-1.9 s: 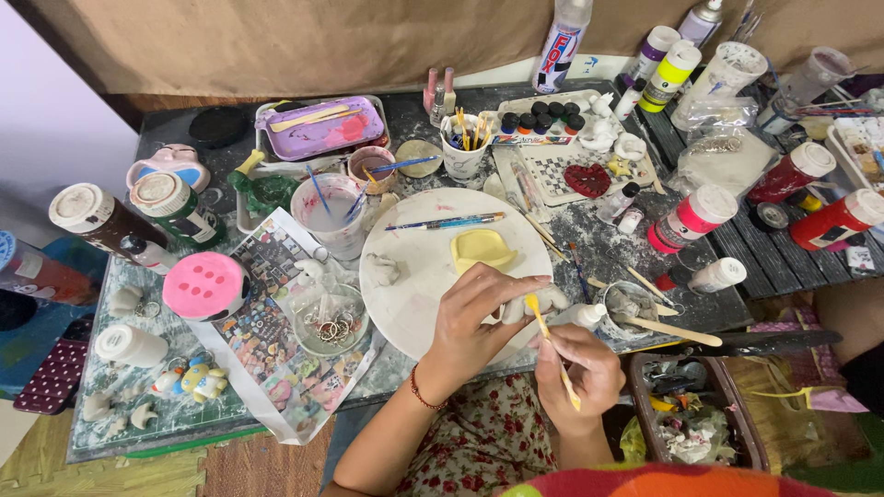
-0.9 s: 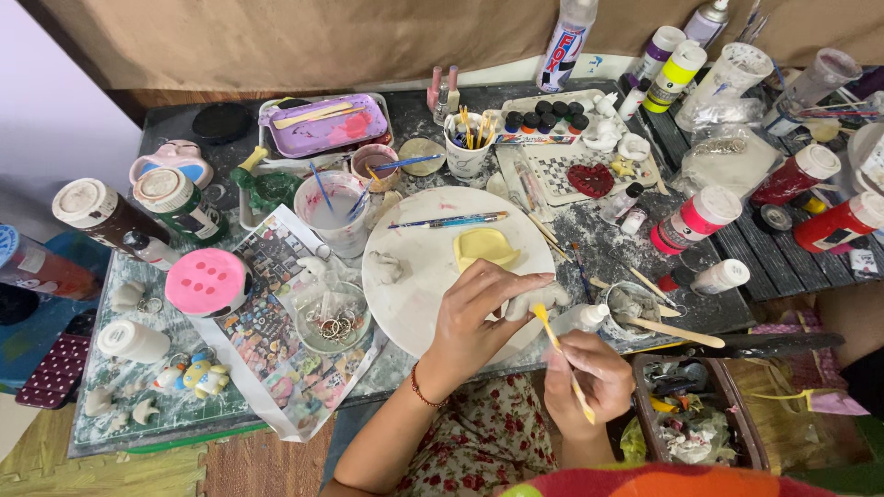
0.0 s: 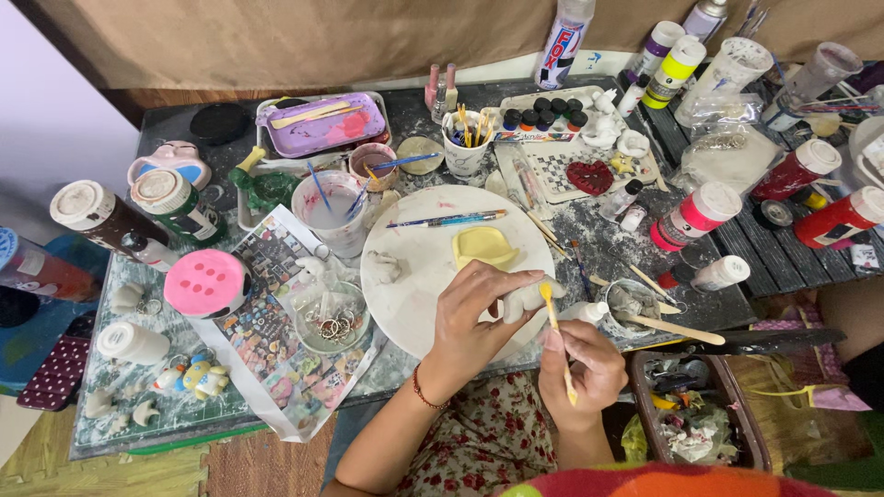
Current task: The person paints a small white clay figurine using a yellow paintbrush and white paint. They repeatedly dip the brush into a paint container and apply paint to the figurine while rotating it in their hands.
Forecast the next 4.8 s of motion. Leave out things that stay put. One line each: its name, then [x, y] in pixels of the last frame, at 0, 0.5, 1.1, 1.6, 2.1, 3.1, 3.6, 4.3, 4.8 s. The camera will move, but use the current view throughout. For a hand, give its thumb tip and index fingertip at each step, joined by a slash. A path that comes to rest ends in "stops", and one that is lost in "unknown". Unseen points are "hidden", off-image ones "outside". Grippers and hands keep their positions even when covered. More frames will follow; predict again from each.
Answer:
small grey-white clay figurine: [530, 297] [533, 297] [531, 294] [530, 292] [538, 308] [531, 302] [526, 309] [498, 268] [498, 283]
yellow brush-like sculpting tool: [559, 344] [563, 345] [557, 356] [589, 367] [594, 327] [660, 388] [596, 368] [594, 341] [552, 343]
left hand: [535, 307]/[536, 273] [536, 307]/[536, 273] [539, 304]/[528, 270] [545, 308]/[529, 269] [542, 321]/[545, 287] [541, 325]/[527, 284] [543, 326]/[542, 291] [512, 287]/[502, 247] [502, 302]/[505, 264]
right hand: [553, 338]/[578, 343] [558, 342]/[581, 345] [551, 345]/[576, 348] [598, 366]/[617, 365] [547, 322]/[583, 332] [663, 395]/[645, 349] [596, 363]/[619, 365] [588, 333]/[610, 336] [549, 340]/[573, 337]

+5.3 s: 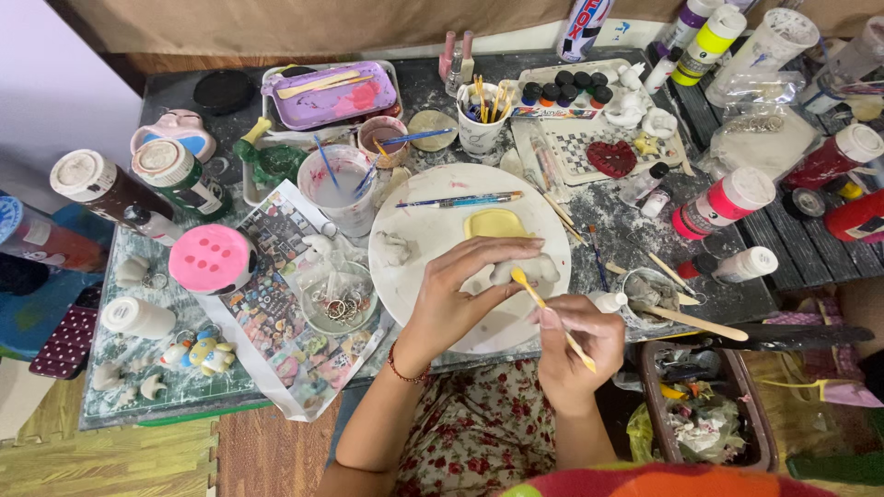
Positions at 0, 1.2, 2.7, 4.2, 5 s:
small grey-white clay figurine: [524, 271] [471, 230] [501, 267] [526, 264] [540, 274]
yellow brush-like sculpting tool: [554, 320] hidden [498, 306] stops
left hand: [525, 290]/[532, 250] [482, 245]/[478, 209] [507, 287]/[515, 246] [521, 283]/[530, 235] [533, 298]/[542, 247]
right hand: [549, 316]/[573, 319] [479, 301]/[480, 278] [535, 301]/[539, 285] [535, 285]/[548, 279] [543, 295]/[569, 305]

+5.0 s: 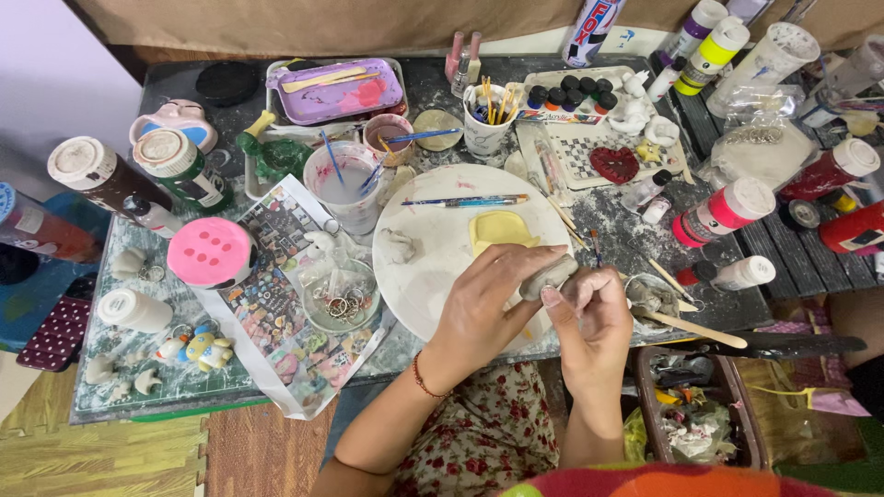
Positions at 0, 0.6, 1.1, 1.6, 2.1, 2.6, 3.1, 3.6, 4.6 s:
small grey-white clay figurine: [548, 277] [540, 291] [542, 295] [544, 296] [550, 297] [554, 301] [552, 302] [508, 259] [541, 283]
yellow brush-like sculpting tool: [528, 326] [528, 326] [528, 326] [528, 326] [528, 326] [528, 326] [528, 326] [550, 326] [591, 326]
left hand: [542, 301]/[553, 250] [546, 312]/[539, 231] [548, 315]/[542, 235] [551, 319]/[541, 234] [551, 319]/[540, 238] [552, 320]/[545, 246] [553, 320]/[549, 261] [515, 278]/[503, 241] [542, 301]/[535, 273]
right hand: [551, 298]/[577, 308] [558, 278]/[556, 266] [557, 285]/[560, 277] [560, 284]/[560, 272] [551, 295]/[554, 270] [564, 294]/[560, 270] [575, 289]/[563, 271] [529, 311]/[540, 295] [591, 328]/[608, 322]

